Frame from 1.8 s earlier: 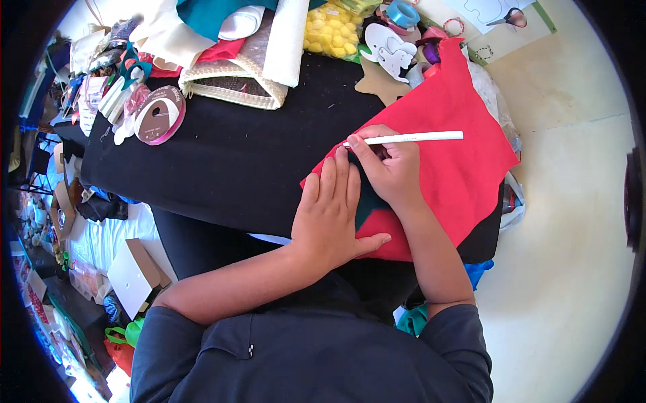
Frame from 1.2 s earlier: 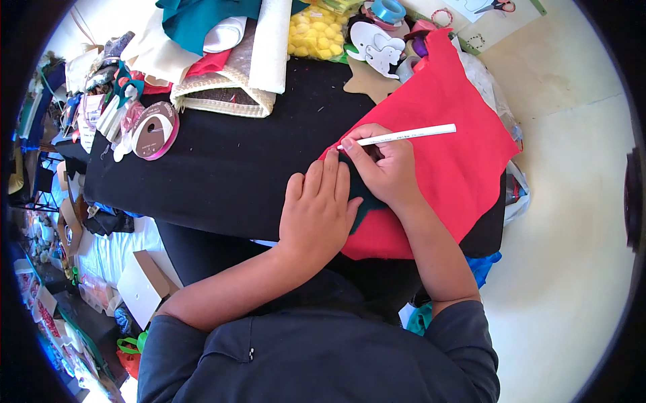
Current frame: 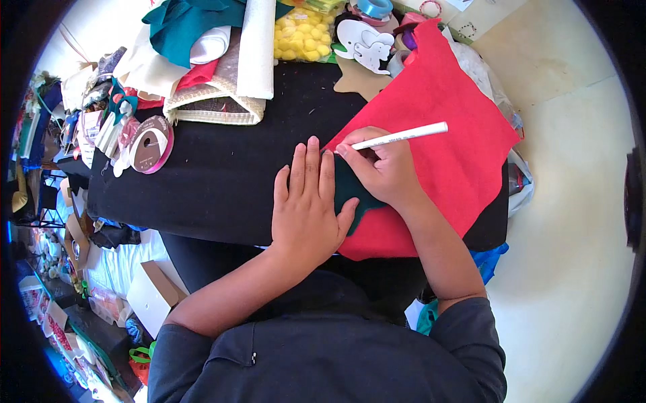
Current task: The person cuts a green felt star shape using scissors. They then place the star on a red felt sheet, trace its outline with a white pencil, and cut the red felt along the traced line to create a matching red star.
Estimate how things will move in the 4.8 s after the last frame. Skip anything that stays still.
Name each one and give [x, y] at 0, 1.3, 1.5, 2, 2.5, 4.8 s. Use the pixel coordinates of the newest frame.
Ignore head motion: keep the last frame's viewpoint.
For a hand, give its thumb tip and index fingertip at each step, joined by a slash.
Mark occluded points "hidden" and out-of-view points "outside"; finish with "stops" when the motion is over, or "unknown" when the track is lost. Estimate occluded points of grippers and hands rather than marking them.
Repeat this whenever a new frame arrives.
white pencil: [392, 138] [397, 141] [398, 148] [399, 157] [394, 153] [397, 160]
right hand: [344, 148]/[345, 148] [347, 150]/[349, 148] [349, 154]/[351, 150] [352, 156]/[352, 154] [346, 155]/[348, 151] [352, 159]/[354, 155]

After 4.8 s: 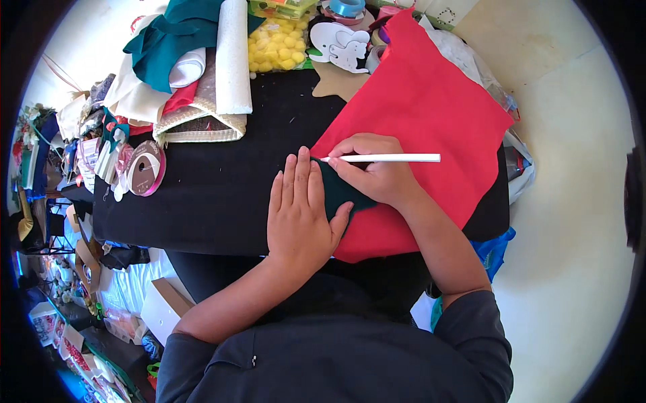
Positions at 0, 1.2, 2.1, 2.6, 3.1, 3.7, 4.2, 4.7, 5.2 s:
white pencil: [383, 158] [413, 130] [423, 143] [386, 141] [384, 136] [392, 143] [385, 139] [408, 159] [422, 176]
green felt star: [336, 192] [354, 192] [336, 194] stops
left hand: [344, 205]/[311, 162] [364, 203]/[354, 160] [341, 160]/[347, 131] [325, 156]/[344, 120] [327, 157]/[344, 119] [324, 154]/[342, 119] [322, 145]/[339, 118] unknown
right hand: [337, 162]/[339, 158] [387, 106]/[381, 97] [391, 131]/[386, 129] [353, 133]/[353, 132] [350, 130]/[352, 131] [359, 135]/[359, 136] [354, 136]/[354, 135] [377, 151]/[377, 152] [393, 167]/[392, 168]

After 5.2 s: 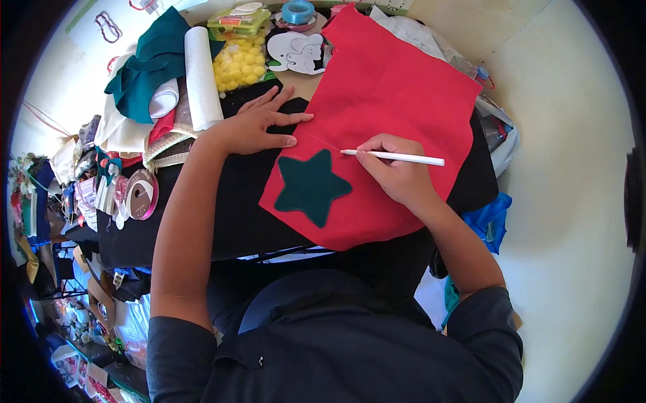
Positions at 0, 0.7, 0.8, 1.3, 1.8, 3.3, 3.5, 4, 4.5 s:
white pencil: [393, 156] [422, 182] [423, 183] [420, 193] [407, 213] [371, 279] [376, 275] [400, 267] [485, 140]
red felt sheet: [380, 121] [383, 129] [384, 129] [395, 129] [393, 133] [387, 139] [387, 139] [388, 137] [390, 118]
left hand: [294, 145]/[309, 119] [290, 141]/[306, 117] [294, 135]/[302, 114] [383, 152]/[362, 132] [383, 154]/[361, 131] [384, 152]/[363, 130] [384, 153]/[363, 130] [381, 145]/[363, 132] [296, 121]/[280, 119]
right hand: [363, 153]/[363, 154] [392, 175]/[390, 174] [391, 176]/[390, 174] [389, 180]/[387, 174] [377, 198]/[378, 190] [342, 262]/[343, 256] [345, 257]/[347, 251] [366, 246]/[368, 242] [477, 127]/[484, 121]

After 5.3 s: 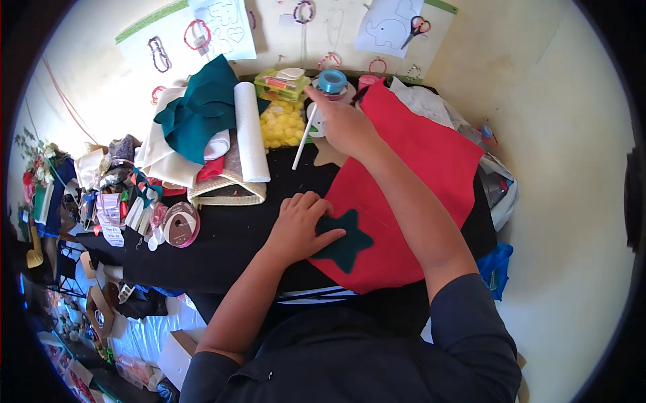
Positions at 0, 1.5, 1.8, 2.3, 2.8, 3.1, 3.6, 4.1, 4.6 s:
white pencil: [305, 135] [303, 118] [303, 118] hidden hidden hidden hidden hidden hidden
green felt star: [343, 240] [289, 147] [289, 147] hidden hidden hidden hidden hidden hidden
red felt sheet: [404, 181] [399, 194] [403, 191] [361, 132] [323, 152] [324, 154] [322, 160] [322, 164] [322, 167]
blue-handled scissors: hidden hidden hidden [419, 206] [419, 206] [419, 207] [391, 259] [356, 270] [352, 267]
left hand: [338, 236]/[326, 214] [352, 195]/[340, 183] [356, 192]/[353, 176] [279, 133]/[266, 115] [285, 239]/[248, 205] [312, 246]/[306, 221] [327, 247]/[325, 242] [330, 252]/[328, 248] [330, 257]/[330, 253]
right hand: [329, 122]/[317, 103] [459, 196]/[465, 191] [474, 185]/[479, 172] [454, 75]/[465, 55] [414, 203]/[423, 204] [421, 215]/[429, 211] [395, 277]/[388, 275] [346, 280]/[346, 292] [342, 277]/[344, 292]

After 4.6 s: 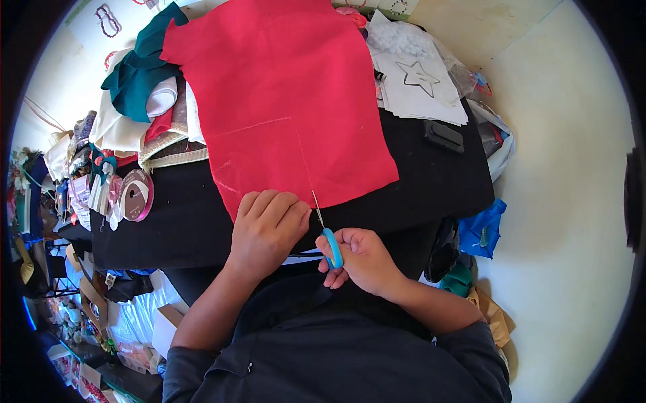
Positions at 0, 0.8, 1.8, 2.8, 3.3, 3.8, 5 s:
blue-handled scissors: [326, 231] [321, 228] [315, 211] [307, 194] [303, 188] [302, 180] [296, 169]
left hand: [302, 213]/[301, 208] [301, 218]/[304, 207] [301, 222]/[302, 209] [295, 227]/[296, 216] [295, 225]/[299, 217] [294, 228]/[299, 218] [297, 230]/[303, 220]
right hand: [317, 238]/[322, 255] [315, 237]/[320, 251] [310, 216]/[314, 236] [302, 201]/[309, 221] [299, 190]/[310, 215] [299, 182]/[314, 209] [294, 171]/[311, 195]

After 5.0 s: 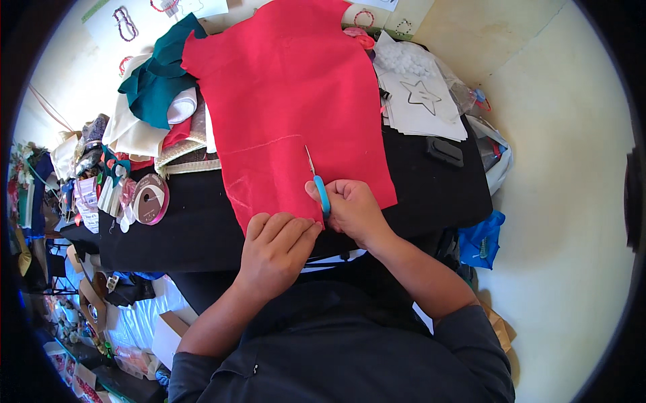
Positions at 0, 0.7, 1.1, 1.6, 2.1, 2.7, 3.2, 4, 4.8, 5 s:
red felt sheet: [295, 117] [292, 116] [292, 116] [292, 116] [293, 114] [289, 116] [288, 116] [284, 115] [280, 117] [278, 117]
blue-handled scissors: [317, 179] [314, 167] [313, 163] [314, 161] [318, 160] [344, 147] [337, 142] [333, 142] [329, 143] [327, 146]
left hand: [309, 238]/[315, 228] [309, 240]/[315, 231] [309, 244]/[315, 232] [315, 243]/[311, 230] [309, 214]/[298, 167] [305, 227]/[308, 185] [308, 231]/[310, 188] [325, 238]/[311, 188] [257, 176]/[256, 167] [245, 176]/[228, 165]
right hand: [309, 182]/[322, 206] [305, 170]/[317, 190] [305, 167]/[316, 185] [306, 164]/[318, 185] [310, 166]/[320, 183] [346, 156]/[358, 160] [340, 150]/[355, 150] [342, 150]/[353, 146] [333, 150]/[347, 152] [332, 153]/[345, 155]

